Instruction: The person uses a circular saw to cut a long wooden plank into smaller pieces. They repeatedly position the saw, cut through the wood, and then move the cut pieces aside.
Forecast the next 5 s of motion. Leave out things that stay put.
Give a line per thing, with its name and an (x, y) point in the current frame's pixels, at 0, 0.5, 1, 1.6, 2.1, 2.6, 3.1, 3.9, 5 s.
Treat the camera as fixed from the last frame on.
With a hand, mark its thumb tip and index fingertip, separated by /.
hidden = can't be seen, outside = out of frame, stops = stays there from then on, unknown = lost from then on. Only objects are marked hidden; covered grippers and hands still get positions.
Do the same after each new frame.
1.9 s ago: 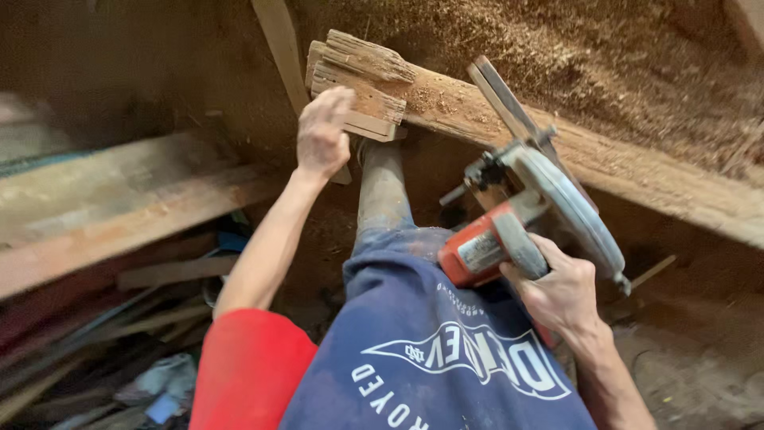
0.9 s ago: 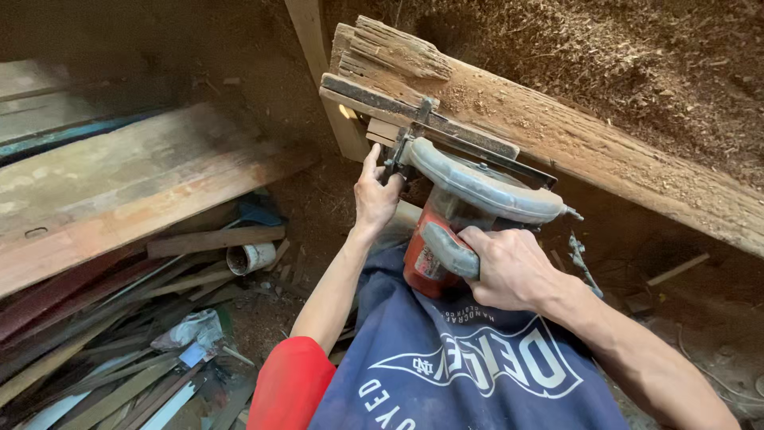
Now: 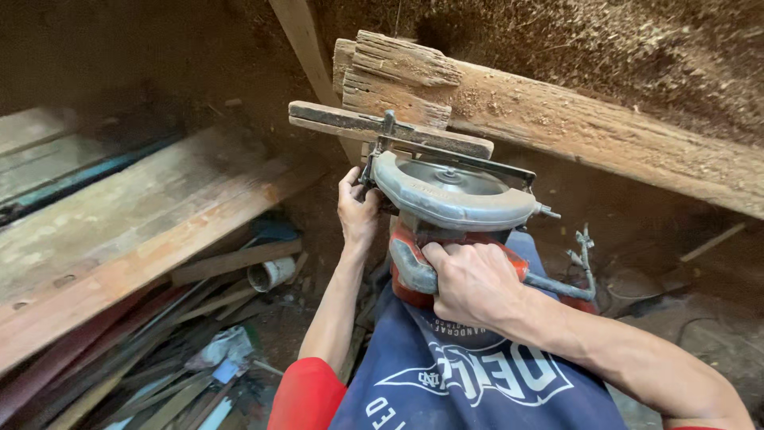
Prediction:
red and grey circular saw: (444, 209) (539, 221) (680, 278) (591, 233) (471, 206) (452, 198) (459, 197) (437, 199) (425, 195)
light brown wooden plank with slotted ends: (366, 152) (366, 152) (439, 146) (390, 147) stops
left hand: (373, 191)/(355, 170) (417, 161)/(349, 131) (456, 126)/(405, 109) (415, 172)/(370, 148) (404, 186)/(379, 158) (384, 182)/(360, 156) (374, 187)/(359, 165) (377, 186)/(362, 170) (374, 187)/(360, 172)
right hand: (448, 285)/(438, 259) (536, 292)/(540, 248) (665, 312)/(688, 281) (579, 310)/(589, 268) (487, 284)/(466, 249) (472, 278)/(452, 239) (457, 286)/(451, 259) (422, 290)/(419, 265) (397, 284)/(399, 260)

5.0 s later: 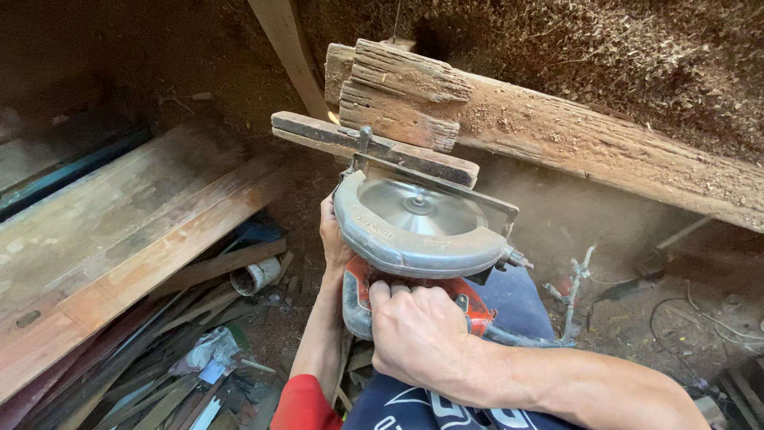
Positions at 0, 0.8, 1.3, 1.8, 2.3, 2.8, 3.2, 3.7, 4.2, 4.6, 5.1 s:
red and grey circular saw: (415, 233) (403, 232) (396, 229) (387, 227) (349, 221) (453, 258) (549, 277) (438, 267) (424, 268) (405, 263) (387, 260)
left hand: (360, 205)/(346, 188) (351, 201)/(338, 186) (346, 201)/(333, 185) (340, 199)/(324, 185) (301, 191)/(286, 180) (274, 249)/(269, 230) (339, 255)/(329, 238) (372, 224)/(358, 202) (361, 226)/(341, 201) (345, 223)/(327, 203) (332, 224)/(316, 207)
right hand: (390, 328)/(390, 302) (375, 331)/(375, 301) (368, 327)/(367, 300) (357, 325)/(358, 296) (329, 322)/(328, 293) (469, 353)/(462, 304) (529, 329)/(545, 291) (426, 350)/(420, 327) (410, 357)/(406, 333) (388, 352)/(386, 329) (364, 354)/(364, 330)

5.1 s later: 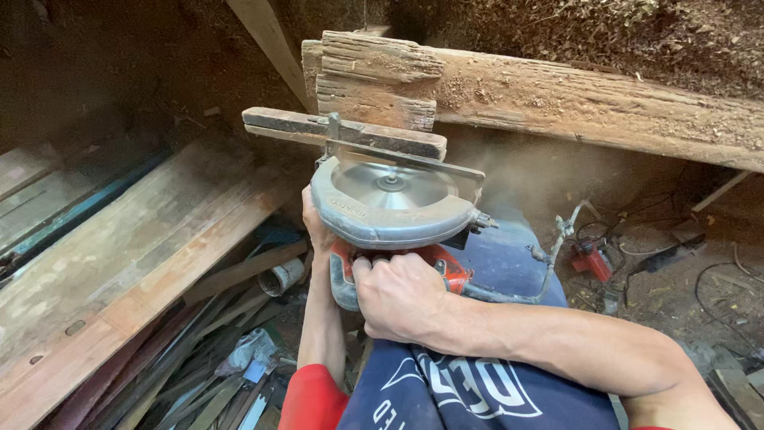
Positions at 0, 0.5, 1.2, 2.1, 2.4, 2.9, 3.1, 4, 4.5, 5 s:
red and grey circular saw: (392, 210) (390, 207) (388, 206) (404, 223) (585, 191) outside outside outside outside outside
light brown wooden plank with slotted ends: (385, 127) (385, 127) (385, 127) (385, 127) (385, 127) (385, 127) (385, 127) (413, 139) (492, 189) (452, 293)
left hand: (340, 192)/(323, 177) (355, 193)/(333, 175) (356, 189)/(332, 168) (319, 214)/(296, 202) (376, 186)/(360, 167) (401, 181)/(381, 158) (400, 175)/(384, 141) (380, 143)/(380, 123) (489, 172)/(481, 164) (398, 398)/(341, 342)
right hand: (377, 304)/(375, 281) (374, 303)/(374, 281) (372, 298)/(371, 278) (449, 317)/(410, 279) (587, 271)/(595, 226) outside outside outside (604, 167)/(629, 135) (539, 226)/(545, 194)

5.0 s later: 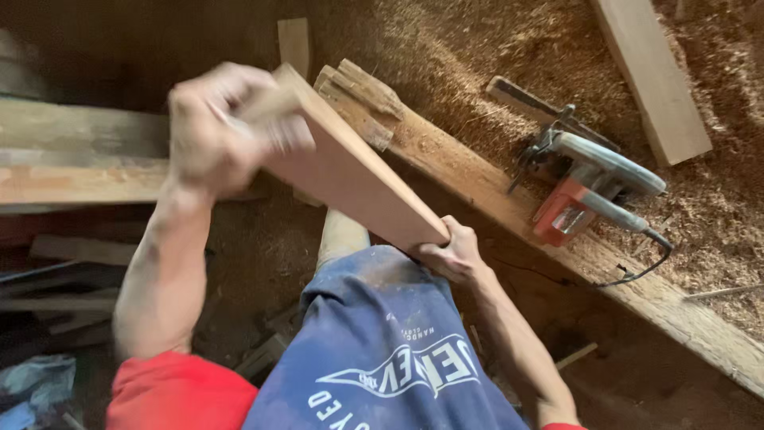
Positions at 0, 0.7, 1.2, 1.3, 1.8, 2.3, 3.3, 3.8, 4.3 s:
red and grey circular saw: (587, 177) (587, 177) (587, 177) (587, 177) (587, 177) (578, 167) (378, 147) (332, 153) (325, 149)
light brown wooden plank with slotted ends: (352, 167) (435, 261) (376, 160) (370, 148) (357, 130) (341, 122) (288, 84) stops
left hand: (303, 125)/(285, 92) (416, 240)/(391, 227) (367, 170)/(366, 161) (383, 171)/(364, 154) (380, 162)/(349, 126) (372, 157)/(355, 138) (304, 156)/(298, 141) (308, 154)/(295, 129) (294, 151)/(286, 130)
right hand: (422, 248)/(433, 230) (420, 225)/(421, 250) (393, 161)/(377, 168) (391, 153)/(373, 161) (445, 185)/(444, 187) (590, 213)/(607, 199) (372, 204)/(379, 165) (322, 199)/(326, 183) (325, 198)/(318, 176)

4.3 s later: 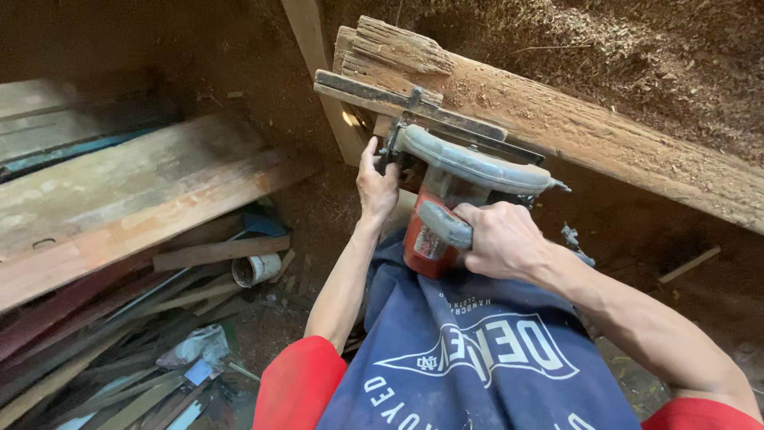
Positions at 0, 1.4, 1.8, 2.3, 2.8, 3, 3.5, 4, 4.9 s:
red and grey circular saw: (454, 182) (445, 169) (434, 168) (424, 163) (418, 159) (417, 159) (394, 160) (518, 203) (498, 215)
left hand: (391, 164)/(371, 138) (379, 170)/(359, 154) (374, 168)/(357, 154) (368, 157)/(354, 150) (358, 154)/(344, 153) (356, 155)/(343, 154) (331, 160)/(314, 156) (350, 186)/(334, 172) (409, 192)/(393, 172)
right hand: (473, 246)/(453, 216) (416, 255)/(414, 231) (404, 253)/(404, 230) (386, 255)/(390, 225) (382, 247)/(385, 225) (380, 247)/(383, 224) (363, 246)/(365, 222) (532, 287)/(526, 237) (482, 299)/(477, 277)

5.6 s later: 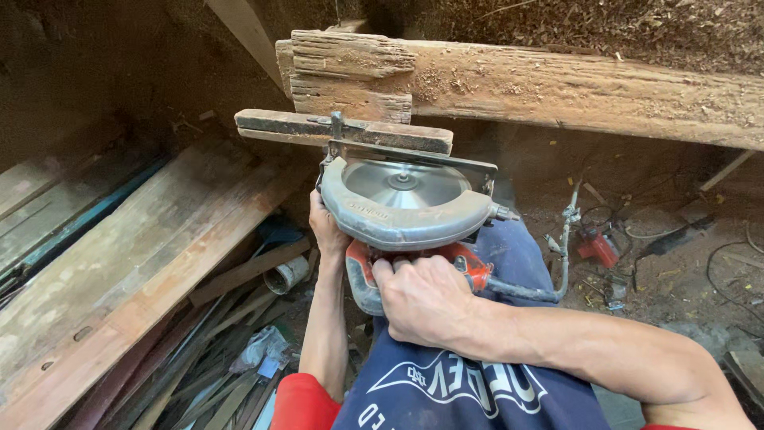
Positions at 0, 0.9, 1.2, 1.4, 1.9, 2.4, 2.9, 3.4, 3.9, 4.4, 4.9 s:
red and grey circular saw: (401, 210) (377, 205) (377, 203) (375, 202) (358, 201) (625, 183) (743, 188) (733, 191) (653, 202) (489, 186) (475, 177)
light brown wooden plank with slotted ends: (354, 159) (354, 159) (354, 159) (354, 159) (354, 159) (354, 159) (424, 84) (459, 77) (393, 95) stops
left hand: (345, 192)/(332, 180) (334, 189)/(322, 168) (339, 189)/(326, 173) (332, 188)/(324, 178) (300, 187)/(293, 180) (422, 137)/(398, 128) (446, 90)/(420, 99) (449, 98)/(465, 80) (400, 130)/(399, 85) (425, 151)/(395, 132) (396, 154)/(380, 127)
right hand: (400, 303)/(393, 278) (362, 301)/(359, 276) (362, 297)/(358, 271) (363, 296)/(359, 271) (379, 285)/(364, 261) (627, 269)/(630, 223) (733, 248)/(752, 209) (716, 263)/(739, 220) (623, 289)/(638, 244) (518, 267)/(488, 232) (509, 254)/(484, 220)

